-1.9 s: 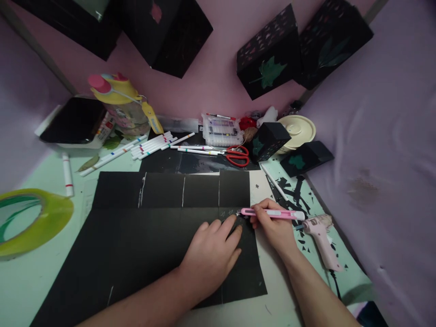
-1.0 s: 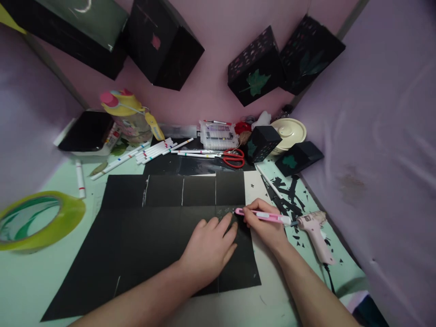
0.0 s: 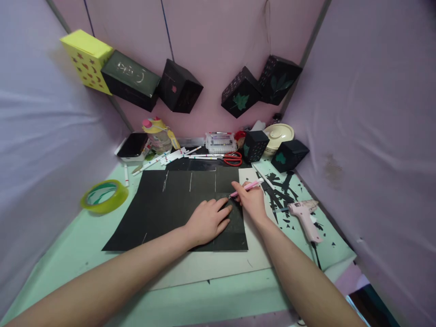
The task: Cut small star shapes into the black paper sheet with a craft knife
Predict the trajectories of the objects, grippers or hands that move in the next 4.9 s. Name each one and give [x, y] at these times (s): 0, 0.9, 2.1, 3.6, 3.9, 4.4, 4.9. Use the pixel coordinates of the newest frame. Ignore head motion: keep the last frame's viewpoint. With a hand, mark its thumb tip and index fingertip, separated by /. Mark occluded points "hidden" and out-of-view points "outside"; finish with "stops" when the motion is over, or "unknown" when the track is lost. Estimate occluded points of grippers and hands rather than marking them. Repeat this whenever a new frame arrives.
left hand: [228, 219]/[232, 209] [228, 200]/[229, 195] stops
right hand: [234, 182]/[239, 196] [240, 188]/[244, 195] [239, 191]/[243, 198] [234, 196]/[233, 195] [233, 192]/[233, 197] [235, 190]/[235, 197] [235, 196]/[234, 199]

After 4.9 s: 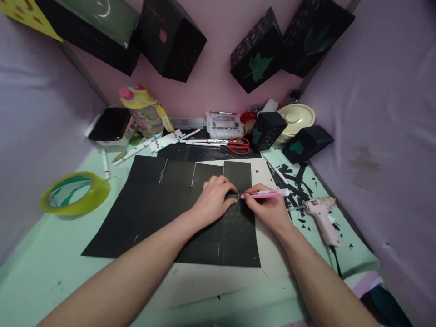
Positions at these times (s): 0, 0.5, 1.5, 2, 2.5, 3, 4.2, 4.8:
pink and white craft knife: [264, 194] [266, 193] [264, 184] [266, 192] [264, 188] [269, 188] [268, 189] [266, 190]
left hand: [236, 200]/[236, 194] [236, 200]/[235, 194] [236, 199]/[236, 194] [237, 200]/[236, 194] [236, 199]/[236, 194] [237, 200]/[237, 194] [229, 184]/[233, 189] [233, 192]/[237, 193]
right hand: [246, 195]/[245, 198] [248, 194]/[245, 194] [247, 186]/[246, 196] [249, 192]/[246, 193] [246, 190]/[245, 194] [250, 186]/[248, 190] [251, 185]/[247, 185] [251, 192]/[248, 193]

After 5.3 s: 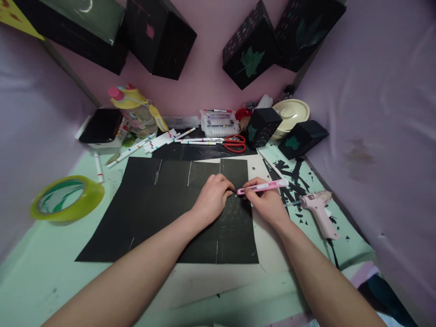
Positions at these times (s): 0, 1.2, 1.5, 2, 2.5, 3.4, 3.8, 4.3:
pink and white craft knife: [262, 187] [264, 186] [264, 186] [264, 186] [266, 185] [296, 191] [277, 185] [266, 186]
left hand: [231, 191]/[235, 192] [229, 186]/[232, 190] [233, 192]/[235, 194] [233, 191]/[236, 197] [229, 183]/[232, 186] [244, 197]/[232, 158] [225, 189]/[237, 193] [227, 193]/[239, 197]
right hand: [247, 189]/[244, 190] [248, 188]/[245, 189] [249, 189]/[245, 190] [249, 189]/[245, 189] [250, 187]/[247, 188] [272, 179]/[268, 178] [258, 182]/[255, 183] [250, 188]/[248, 189]

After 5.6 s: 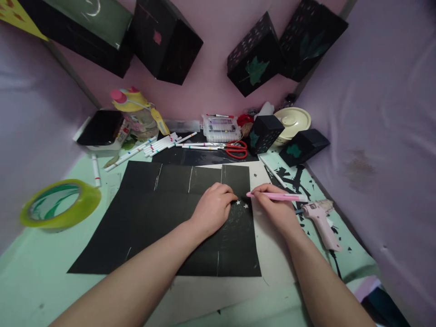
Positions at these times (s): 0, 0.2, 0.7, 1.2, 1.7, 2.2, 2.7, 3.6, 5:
pink and white craft knife: [275, 196] [273, 198] [271, 202] [270, 201] [271, 200] [274, 196] [273, 195] [270, 196] [266, 187]
right hand: [256, 193]/[253, 195] [254, 196]/[256, 200] [249, 199]/[254, 203] [251, 198]/[255, 203] [251, 199]/[253, 202] [255, 197]/[255, 199] [254, 195]/[255, 199] [252, 196]/[253, 201] [253, 191]/[254, 192]

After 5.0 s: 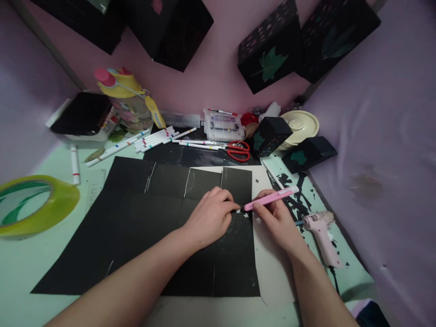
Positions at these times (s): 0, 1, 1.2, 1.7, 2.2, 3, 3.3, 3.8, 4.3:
pink and white craft knife: [270, 198] [273, 201] [272, 201] [270, 199] [274, 201] [272, 200] [274, 206] [276, 212] [275, 211]
right hand: [256, 201]/[257, 202] [256, 201]/[257, 203] [254, 202]/[254, 205] [253, 201]/[253, 204] [252, 199]/[258, 208] [252, 197]/[254, 203] [252, 201]/[258, 211] [254, 202]/[253, 211] [253, 203]/[253, 212]

